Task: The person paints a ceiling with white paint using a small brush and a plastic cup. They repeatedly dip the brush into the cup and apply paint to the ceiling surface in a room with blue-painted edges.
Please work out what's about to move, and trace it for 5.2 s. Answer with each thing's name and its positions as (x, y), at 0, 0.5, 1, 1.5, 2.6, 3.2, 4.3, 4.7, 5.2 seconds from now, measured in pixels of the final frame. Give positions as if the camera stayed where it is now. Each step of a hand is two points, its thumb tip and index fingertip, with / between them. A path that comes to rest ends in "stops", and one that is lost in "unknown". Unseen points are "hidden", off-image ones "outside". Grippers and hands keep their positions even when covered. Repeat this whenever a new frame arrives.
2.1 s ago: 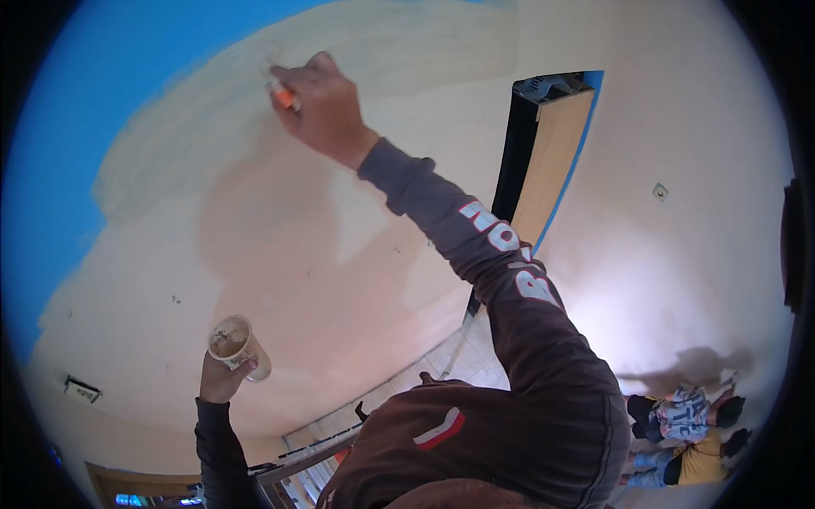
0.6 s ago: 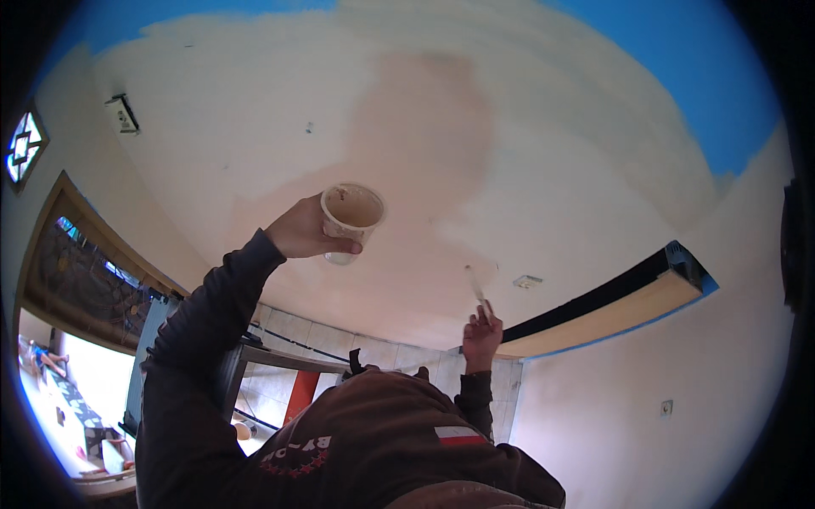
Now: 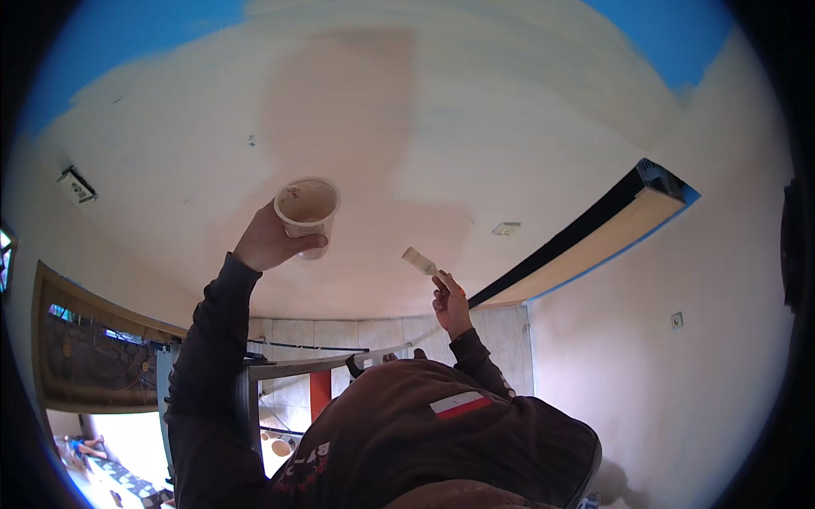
plastic paint cup: (307, 215) (304, 210) (304, 208) (304, 206) (302, 204) (315, 208) (331, 227) stops
paintbrush with orange-tipped handle: (430, 270) (450, 296) (462, 300) (425, 288) (443, 293) (493, 225) (328, 209) (344, 199) (386, 198)
left hand: (325, 240)/(313, 198) (321, 236)/(313, 198) (321, 232)/(312, 192) (321, 229)/(313, 193) (313, 228)/(308, 198) (332, 240)/(321, 193) (340, 266)/(332, 200) (339, 261)/(329, 192) (339, 259)/(332, 197)
right hand: (449, 276)/(441, 272) (464, 303)/(458, 300) (475, 307)/(467, 301) (455, 297)/(450, 291) (456, 299)/(449, 293) (528, 237)/(511, 223) (313, 222)/(345, 207) (343, 191)/(352, 187) (419, 176)/(402, 186)

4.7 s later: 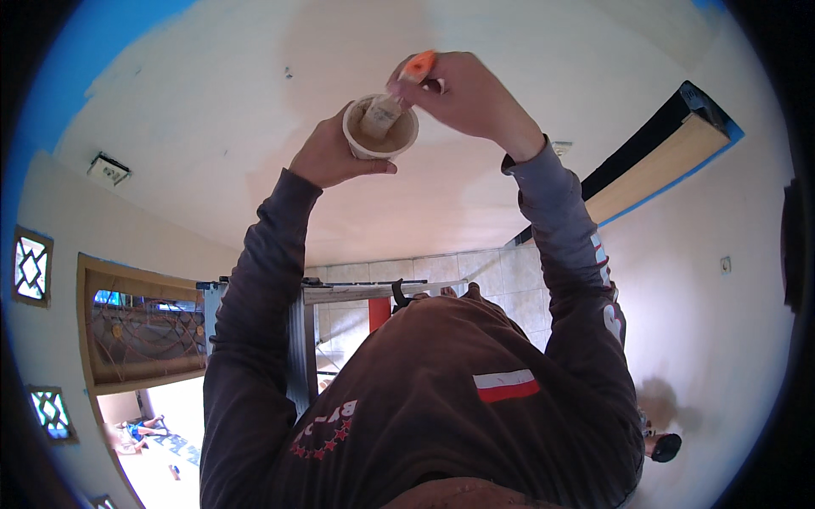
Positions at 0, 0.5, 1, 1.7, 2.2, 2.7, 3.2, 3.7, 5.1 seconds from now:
plastic paint cup: (379, 131) (379, 133) (379, 128) (371, 129) (376, 127) (365, 124) (359, 124) (367, 122) (360, 119)
paintbrush with orange-tipped handle: (396, 98) (438, 103) (441, 100) (443, 99) (447, 101) (445, 98) (444, 103) (455, 99) (592, 29)
left hand: (395, 169)/(377, 105) (395, 166)/(380, 110) (393, 164)/(381, 107) (391, 156)/(377, 106) (394, 156)/(377, 105) (385, 151)/(366, 104) (382, 148)/(363, 104) (388, 146)/(369, 105) (381, 142)/(362, 106)
right hand: (395, 87)/(403, 88) (468, 78)/(453, 90) (481, 67)/(460, 89) (481, 78)/(460, 88) (484, 86)/(466, 92) (479, 89)/(463, 94) (474, 93)/(460, 99) (491, 91)/(474, 95) (607, 40)/(597, 32)

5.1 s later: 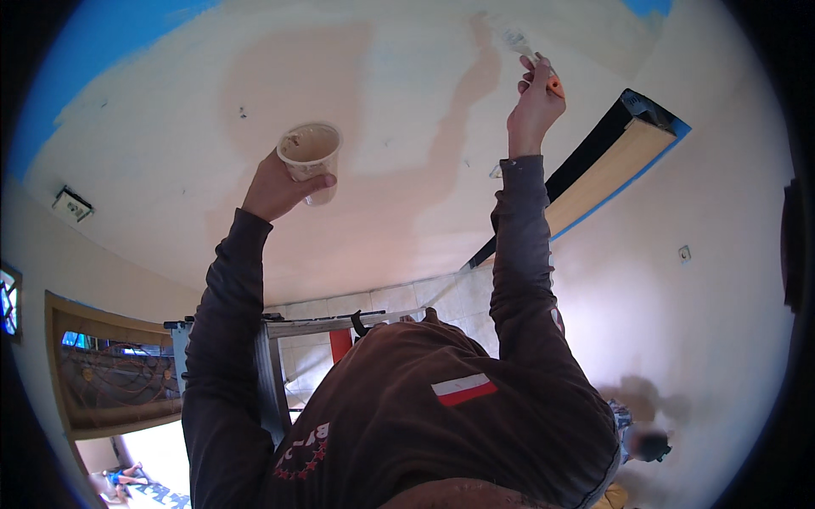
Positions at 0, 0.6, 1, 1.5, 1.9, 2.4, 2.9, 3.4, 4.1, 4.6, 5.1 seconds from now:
paintbrush with orange-tipped handle: (530, 53) (454, 37) (319, 46) (540, 51) (410, 42) (290, 48) (551, 54) (457, 27) (240, 48) (383, 35) (571, 61)
right hand: (544, 63)/(534, 56) (445, 42)/(458, 30) (310, 53)/(319, 34) (528, 54)/(541, 46) (402, 45)/(415, 28) (287, 62)/(289, 43) (543, 57)/(556, 53) (447, 30)/(464, 16) (237, 65)/(240, 45) (387, 38)/(382, 28) (577, 64)/(572, 59)

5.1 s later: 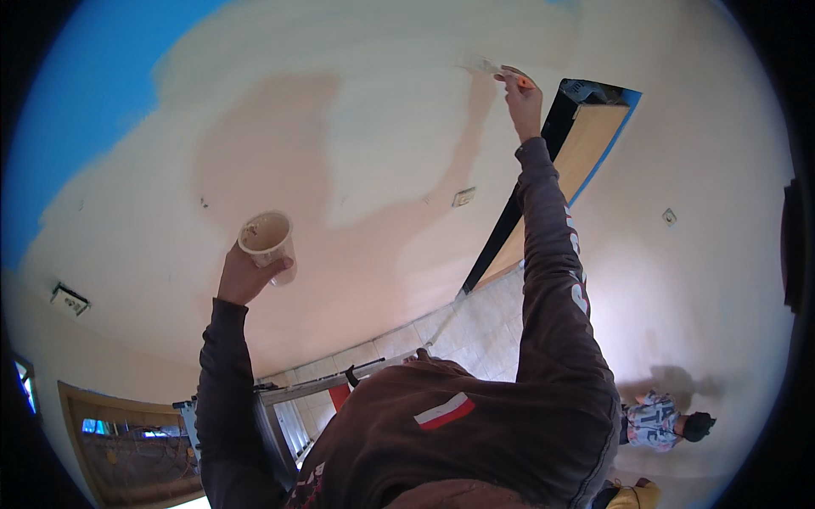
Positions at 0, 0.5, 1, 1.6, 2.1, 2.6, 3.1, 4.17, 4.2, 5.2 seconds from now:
paintbrush with orange-tipped handle: (500, 73) (530, 56) (360, 69) (288, 105) (361, 93) (529, 97) (382, 86) (424, 139) (415, 144) (444, 153)
right hand: (507, 75)/(501, 70) (539, 58)/(536, 54) (373, 59)/(360, 58) (283, 104)/(276, 105) (371, 91)/(365, 86) (537, 100)/(533, 97) (389, 86)/(378, 83) (427, 151)/(430, 138) (416, 154)/(419, 140) (441, 164)/(448, 152)

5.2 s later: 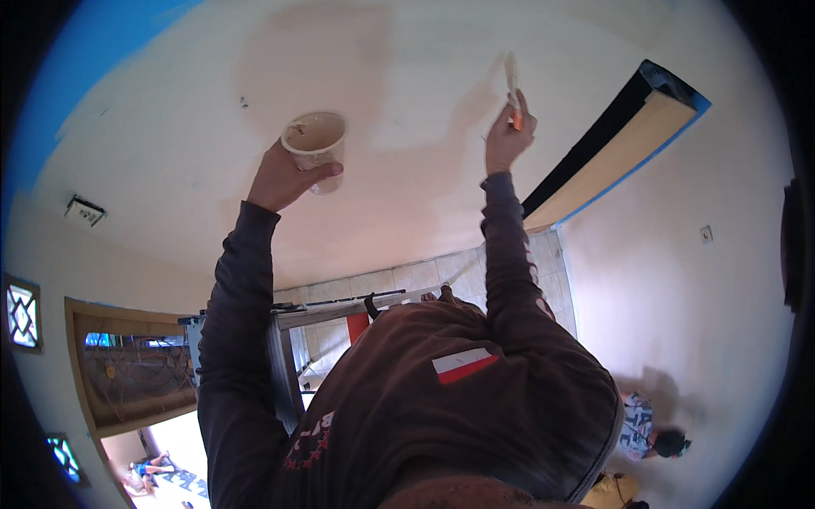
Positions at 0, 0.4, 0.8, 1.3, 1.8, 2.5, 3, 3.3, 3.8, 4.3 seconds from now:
paintbrush with orange-tipped handle: (513, 93) (382, 96) (396, 88) (507, 86) (382, 90) (452, 63) (455, 40) (508, 47) (414, 47) (482, 32)
right hand: (509, 103)/(518, 93) (380, 111)/(386, 94) (402, 96)/(398, 83) (503, 96)/(511, 85) (387, 102)/(387, 88) (468, 69)/(459, 63) (464, 40)/(457, 36) (514, 52)/(511, 42) (423, 54)/(420, 46) (496, 38)/(494, 33)

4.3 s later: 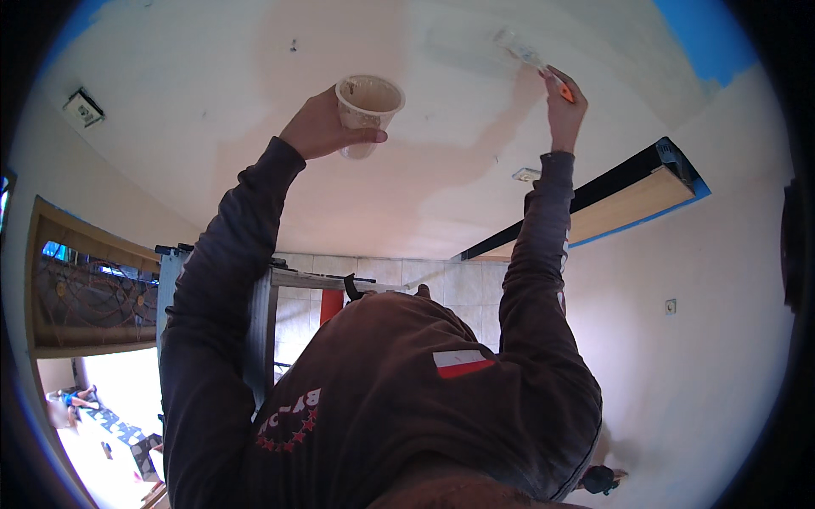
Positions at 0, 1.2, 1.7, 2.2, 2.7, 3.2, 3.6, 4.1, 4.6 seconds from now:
paintbrush with orange-tipped handle: (539, 65) (459, 77) (529, 102) (522, 118) (534, 142) (502, 156) (567, 143) (583, 170) (581, 176)
right hand: (549, 75)/(548, 69) (464, 86)/(464, 78) (538, 117)/(538, 112) (529, 130)/(529, 123) (542, 152)/(540, 147) (517, 176)/(510, 168) (587, 170)/(580, 157) (595, 206)/(589, 186) (595, 208)/(589, 190)

